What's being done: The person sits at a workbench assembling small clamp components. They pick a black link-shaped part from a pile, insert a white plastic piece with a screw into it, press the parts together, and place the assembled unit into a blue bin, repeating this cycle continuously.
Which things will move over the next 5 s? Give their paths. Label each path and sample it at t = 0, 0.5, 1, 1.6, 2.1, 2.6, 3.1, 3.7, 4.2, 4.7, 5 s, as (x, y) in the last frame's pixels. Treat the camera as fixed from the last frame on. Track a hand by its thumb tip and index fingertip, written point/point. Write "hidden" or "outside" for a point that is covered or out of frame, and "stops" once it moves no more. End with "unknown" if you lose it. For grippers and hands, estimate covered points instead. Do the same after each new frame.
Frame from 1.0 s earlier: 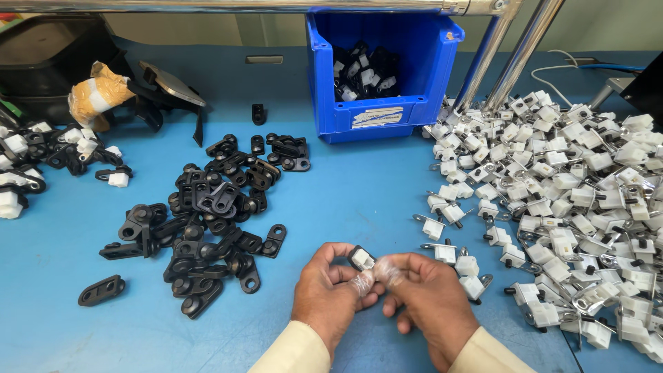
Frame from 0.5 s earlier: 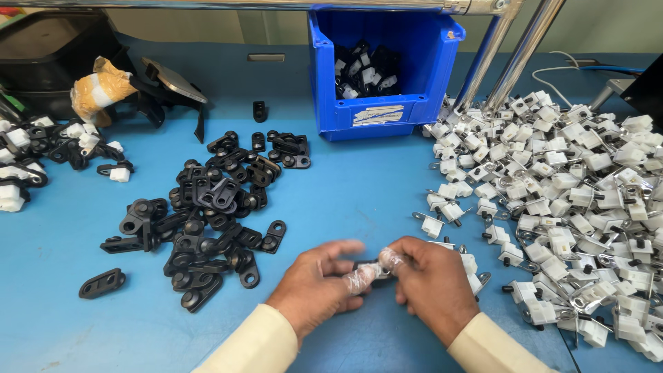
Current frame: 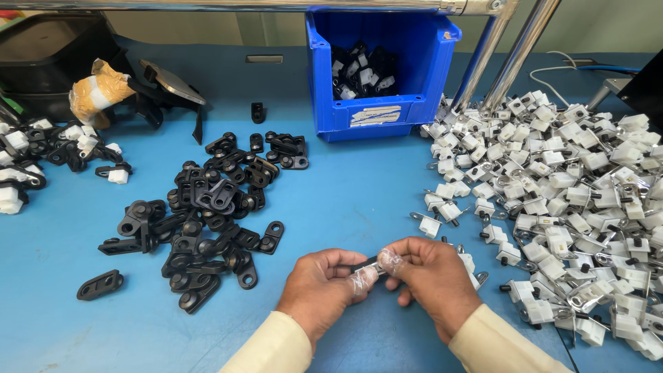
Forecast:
left hand: (371, 272)/(367, 264) (365, 264)/(365, 266) (365, 260)/(365, 265) (364, 259)/(364, 266) (370, 260)/(366, 266) (367, 259)/(366, 266) (359, 260)/(363, 267) (361, 258)/(363, 267) (364, 261)/(364, 266) (376, 263)/(373, 271) (370, 262)/(370, 270)
right hand: (382, 255)/(379, 261) (384, 246)/(380, 261) (385, 244)/(381, 262) (378, 251)/(373, 259) (372, 242)/(373, 260) (375, 247)/(372, 261) (374, 255)/(369, 262) (377, 265)/(373, 271) (394, 305)/(376, 276) (388, 242)/(380, 252) (391, 243)/(386, 263)

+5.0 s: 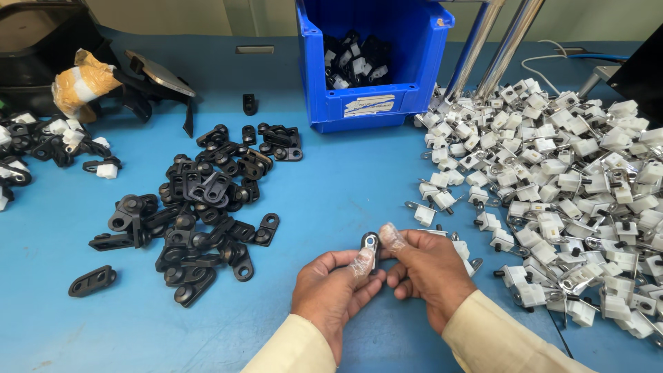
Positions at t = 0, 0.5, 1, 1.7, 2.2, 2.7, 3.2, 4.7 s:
black link with white plastic insert: (369, 250) (372, 250) (363, 247) (376, 250) (378, 252) (378, 258) (373, 276) hidden
white plastic piece with metal tab: (424, 213) (424, 213) (424, 213) (424, 213) (424, 213) (424, 213) (424, 213) (390, 216)
left hand: (366, 250)/(367, 259) (373, 250)/(371, 260) (355, 246)/(361, 256) (381, 250)/(374, 257) (377, 250)/(374, 258) (384, 277)/(365, 245) (367, 293)/(363, 268) (239, 47)/(230, 42)
right hand: (387, 231)/(382, 252) (398, 237)/(383, 248) (386, 289)/(376, 259) (388, 237)/(382, 243) (397, 296)/(386, 257) (400, 255)/(392, 247) (388, 271)/(382, 273) (389, 216)/(379, 207)

